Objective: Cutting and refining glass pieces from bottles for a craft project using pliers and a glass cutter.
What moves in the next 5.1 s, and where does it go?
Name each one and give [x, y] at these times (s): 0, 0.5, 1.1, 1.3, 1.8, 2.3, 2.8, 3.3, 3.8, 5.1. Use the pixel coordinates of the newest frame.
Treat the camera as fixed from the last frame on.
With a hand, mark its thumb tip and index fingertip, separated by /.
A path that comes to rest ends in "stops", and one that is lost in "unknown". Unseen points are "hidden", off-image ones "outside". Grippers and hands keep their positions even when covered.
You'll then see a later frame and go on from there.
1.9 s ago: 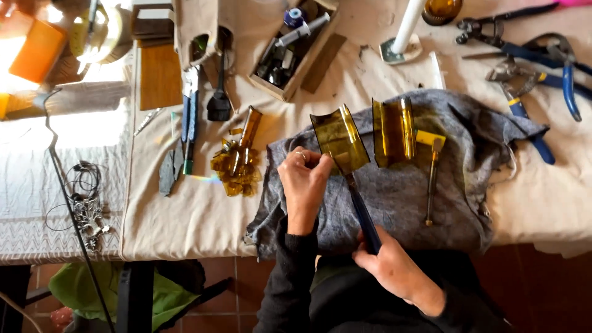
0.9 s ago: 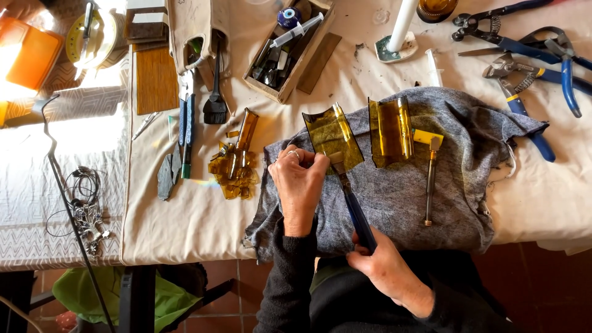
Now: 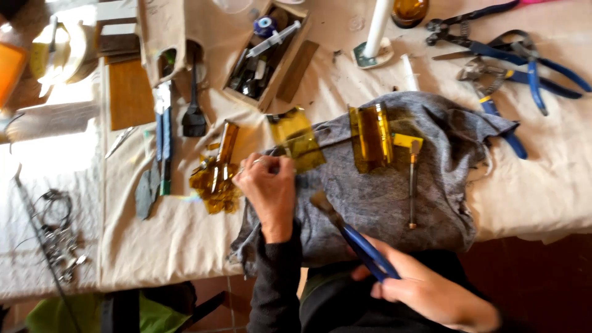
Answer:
blue-handled pliers: [356, 240] [483, 151] [476, 148] stops
glass cutter with brass tip: [413, 185] [413, 185] [397, 182] [418, 218] [291, 175] [285, 159] [281, 159] [314, 156] [403, 159] [438, 142]
curved amber glass piece: [295, 139] [278, 127] [277, 128] [276, 129] [275, 127] [282, 133] [270, 135] [260, 126] [249, 158] [252, 170]
large curved amber glass piece: [371, 137] [371, 137] [371, 137] [371, 137] [371, 137] [371, 137] [371, 137] [371, 137] [371, 137] [359, 125]
left hand: [287, 158]/[285, 168] [275, 151]/[275, 163] [272, 153]/[273, 166] [272, 153]/[272, 168] [271, 153]/[272, 169] [277, 156]/[278, 167] [279, 156]/[279, 167] [267, 149]/[270, 158] [249, 166]/[244, 176] [341, 134]/[338, 143]
right hand: [381, 287]/[355, 233] [471, 187]/[487, 159] [436, 185]/[405, 178] [432, 198]/[431, 186] [337, 209]/[331, 182] [319, 190]/[311, 166] [317, 191]/[308, 167] [349, 196]/[351, 174] [418, 192]/[408, 184] [436, 180]/[425, 170]

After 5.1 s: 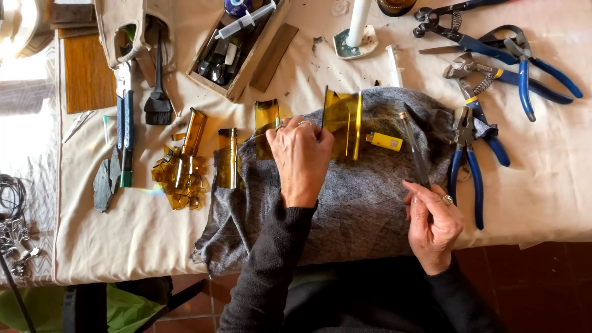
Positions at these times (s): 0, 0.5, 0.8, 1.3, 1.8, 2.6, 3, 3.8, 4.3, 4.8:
glass cutter with brass tip: [417, 157] [412, 157] [414, 163] [418, 160] [408, 162] [399, 167] [364, 175] [339, 139] [335, 146] [336, 138]
large curved amber glass piece: [342, 125] [252, 71] [238, 62] [233, 60] [239, 71] [220, 68] [258, 85] [299, 97] [302, 100] [305, 102]
left hand: [322, 133]/[319, 143] [251, 100]/[247, 108] [237, 88]/[241, 104] [240, 87]/[245, 103] [251, 91]/[259, 104] [237, 95]/[237, 110] [260, 102]/[260, 121] [293, 112]/[294, 125] [296, 113]/[295, 128] [298, 114]/[296, 128]
right hand: [416, 190]/[406, 179] [413, 192]/[402, 181] [413, 195]/[405, 182] [421, 196]/[431, 168] [414, 197]/[421, 171] [409, 200]/[414, 173] [381, 209]/[384, 186] [349, 181]/[351, 156] [350, 181]/[347, 156] [349, 177]/[347, 151]

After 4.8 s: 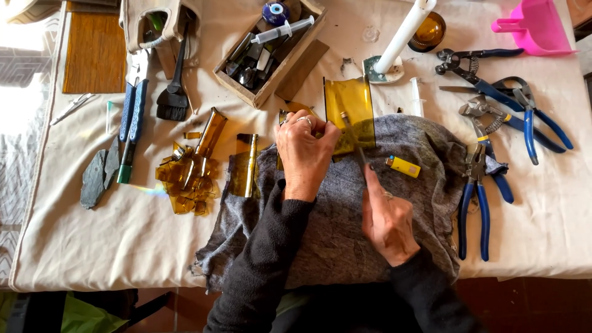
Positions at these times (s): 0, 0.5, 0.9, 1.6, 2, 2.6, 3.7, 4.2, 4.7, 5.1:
glass cutter with brass tip: [359, 153] [362, 172] [356, 171] [367, 168] [416, 157] [423, 156] [433, 160] [429, 156] [422, 160] [424, 163]
large curved amber glass piece: [350, 113] [338, 105] [336, 106] [322, 108] [312, 77] [275, 75] [301, 115] [297, 104] [293, 95] [293, 95]
left hand: [329, 126]/[326, 138] [318, 120]/[316, 134] [316, 118]/[315, 134] [316, 118]/[314, 132] [310, 98]/[312, 103] [281, 96]/[284, 94] [297, 119]/[292, 132] [324, 103]/[310, 90] [367, 117]/[316, 75] [326, 107]/[318, 115]
right hand: [367, 192]/[371, 166] [373, 211]/[379, 187] [367, 209]/[371, 186] [375, 208]/[384, 187] [414, 202]/[427, 177] [420, 198]/[431, 174] [431, 194]/[426, 175] [427, 192]/[422, 176] [420, 194]/[417, 177] [422, 196]/[418, 179]

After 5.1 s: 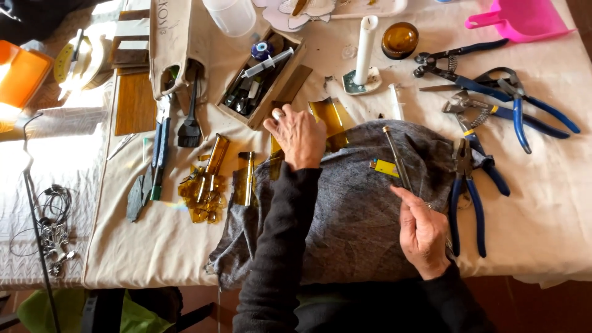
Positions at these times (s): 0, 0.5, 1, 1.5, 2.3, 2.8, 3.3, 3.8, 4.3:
glass cutter with brass tip: [401, 167] [394, 169] [395, 167] [393, 169] [418, 164] [414, 165] [422, 162] [452, 181] [475, 233]
amber glass strip: [329, 123] [321, 92] [303, 80] [290, 81] [299, 91] [299, 94] [311, 117] [339, 178] [346, 169]
left hand: [314, 125]/[307, 134] [315, 103]/[308, 105] [298, 94]/[295, 94] [286, 97]/[286, 98] [292, 107]/[291, 108] [295, 109]/[290, 112] [303, 128]/[297, 127] [332, 164]/[327, 163] [331, 167]/[331, 167]
right hand: [403, 200]/[396, 184] [401, 203]/[392, 184] [399, 203]/[392, 185] [397, 205]/[391, 185] [412, 194]/[412, 170] [400, 197]/[404, 181] [425, 187]/[437, 161] [444, 198]/[442, 180] [431, 209]/[427, 203]

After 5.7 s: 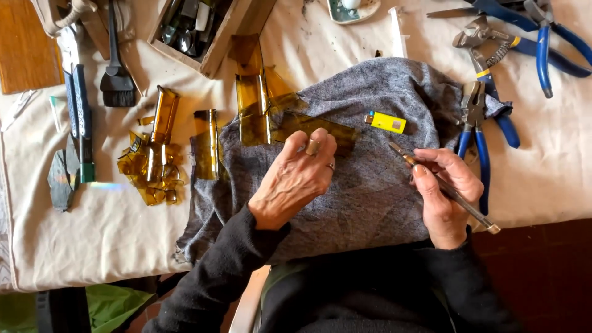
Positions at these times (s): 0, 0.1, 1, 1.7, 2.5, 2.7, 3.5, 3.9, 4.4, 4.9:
glass cutter with brass tip: [448, 190] [445, 187] [464, 137] [447, 156] [464, 187] [443, 174] [428, 169] [428, 171] [420, 170] [418, 171]
amber glass strip: [319, 134] [319, 135] [336, 165] [329, 170] [345, 171] [345, 174] stops
left hand: [304, 168]/[309, 159] [310, 163]/[316, 155] [356, 188]/[356, 165] [381, 205]/[374, 182] [355, 202]/[363, 171] [358, 203]/[362, 172] [362, 205]/[359, 176] [362, 203]/[361, 176] stops
right hand: [418, 165]/[418, 153] [417, 165]/[416, 156] [504, 107]/[447, 125] [488, 113]/[453, 148] [472, 165]/[446, 175] [452, 156]/[431, 177] [415, 142]/[415, 172] [410, 145]/[414, 175] [397, 145]/[407, 173] [397, 141]/[405, 171]

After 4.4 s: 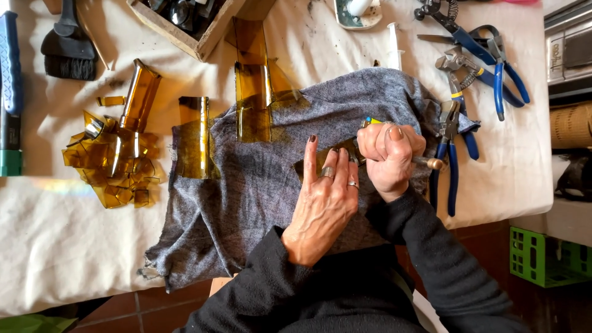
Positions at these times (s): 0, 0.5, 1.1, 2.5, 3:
glass cutter with brass tip: [402, 155] [400, 156] [399, 160] [366, 126] [366, 126]
amber glass strip: [330, 159] [328, 156] [326, 158] [317, 156] [320, 146]
left hand: [346, 184]/[346, 158] [346, 182]/[342, 158] [345, 182]/[339, 156] [319, 166]/[335, 173] [315, 157]/[325, 166]
right hand: [395, 128]/[393, 157] [394, 124]/[392, 156] [391, 131]/[390, 162] [432, 180]/[454, 168] [426, 177]/[443, 166]

